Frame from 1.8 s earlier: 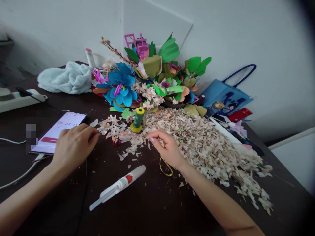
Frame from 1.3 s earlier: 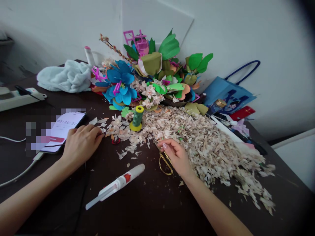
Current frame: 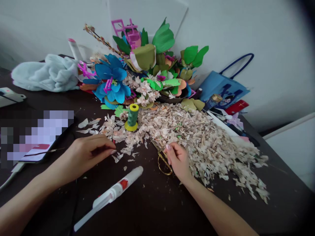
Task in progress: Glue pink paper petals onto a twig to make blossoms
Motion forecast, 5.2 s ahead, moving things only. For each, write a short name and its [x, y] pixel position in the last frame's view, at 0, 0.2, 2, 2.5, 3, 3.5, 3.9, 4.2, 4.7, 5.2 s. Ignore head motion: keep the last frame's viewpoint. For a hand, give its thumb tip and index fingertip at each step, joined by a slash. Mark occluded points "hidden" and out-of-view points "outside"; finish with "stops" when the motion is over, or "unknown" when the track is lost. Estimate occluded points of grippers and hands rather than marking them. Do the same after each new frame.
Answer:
left hand: [113, 150]/[115, 150] [115, 156]/[118, 157] unknown
right hand: [167, 146]/[166, 155] [166, 147]/[164, 156] [131, 133]/[129, 135] [131, 133]/[130, 135] [121, 145]/[125, 150] [121, 144]/[126, 153] [127, 133]/[126, 140] [122, 142]/[126, 143] [125, 136]/[124, 144] [120, 145]/[124, 147]

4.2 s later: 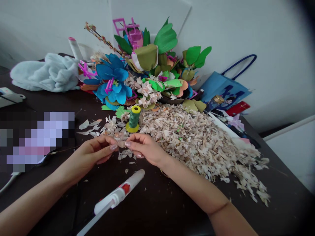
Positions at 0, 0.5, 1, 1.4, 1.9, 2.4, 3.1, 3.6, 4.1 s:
pale pink paper petal: [122, 144] [122, 145] [120, 148] [121, 154] [122, 151] [123, 154] stops
left hand: [118, 146]/[117, 147] [116, 146]/[116, 149] [117, 145]/[117, 150] [119, 148]/[118, 153] [122, 153]/[120, 154] [124, 156]/[122, 159] [122, 152]/[122, 158] [123, 156]/[122, 157] [124, 158]/[122, 159]
right hand: [124, 145]/[128, 146] [127, 139]/[126, 147] [122, 149]/[126, 150] [122, 149]/[126, 152] [124, 147]/[126, 150] [122, 151]/[126, 151] [124, 150]/[127, 151] [124, 150]/[128, 151] [124, 153]/[128, 153]

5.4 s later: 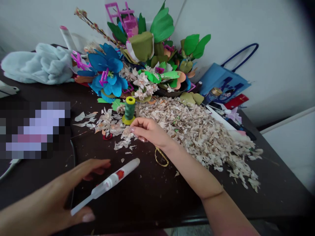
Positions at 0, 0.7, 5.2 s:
white hot glue gun: [113, 180] [93, 168] [110, 170]
thin twig with pale pink blossoms: [96, 127] [96, 127] [111, 129]
pale pink paper petal: [128, 132] [138, 136] [124, 118]
right hand: [130, 129]/[133, 132] [140, 136]/[143, 139] [129, 118]/[130, 121]

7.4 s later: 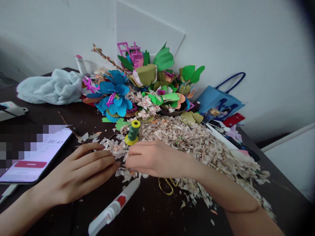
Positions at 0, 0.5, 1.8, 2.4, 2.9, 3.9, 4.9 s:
thin twig with pale pink blossoms: [107, 158] [106, 158] [105, 157] [106, 156] [104, 142] [98, 138] [90, 140]
left hand: [104, 174]/[124, 170] [100, 173]/[123, 165] [96, 170]/[122, 166] [96, 165]/[118, 163] [95, 148]/[102, 147] [92, 143]/[96, 142] [88, 143]/[86, 147]
right hand: [131, 168]/[132, 171] [140, 159]/[125, 160] [137, 156]/[127, 169] [141, 143]/[130, 146] [146, 143]/[146, 143] [116, 144]/[119, 146] [155, 156]/[152, 154]

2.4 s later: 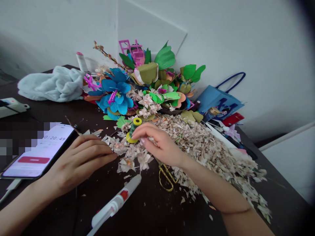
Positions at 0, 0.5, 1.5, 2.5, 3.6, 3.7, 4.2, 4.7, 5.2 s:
thin twig with pale pink blossoms: [109, 152] [107, 139] [101, 135] [92, 137] [101, 139] stops
left hand: [100, 161]/[122, 158] [99, 144]/[105, 143] [96, 139]/[99, 138] [90, 139]/[88, 144] [99, 145]/[101, 144] [104, 147]/[105, 147] [113, 154]/[114, 154] stops
right hand: [144, 140]/[133, 142] [148, 140]/[148, 140] [119, 141]/[122, 143] [157, 153]/[153, 151] [174, 156]/[174, 163] [174, 157]/[175, 165] [162, 165]/[160, 166] [128, 154]/[124, 154] [128, 149]/[123, 150]

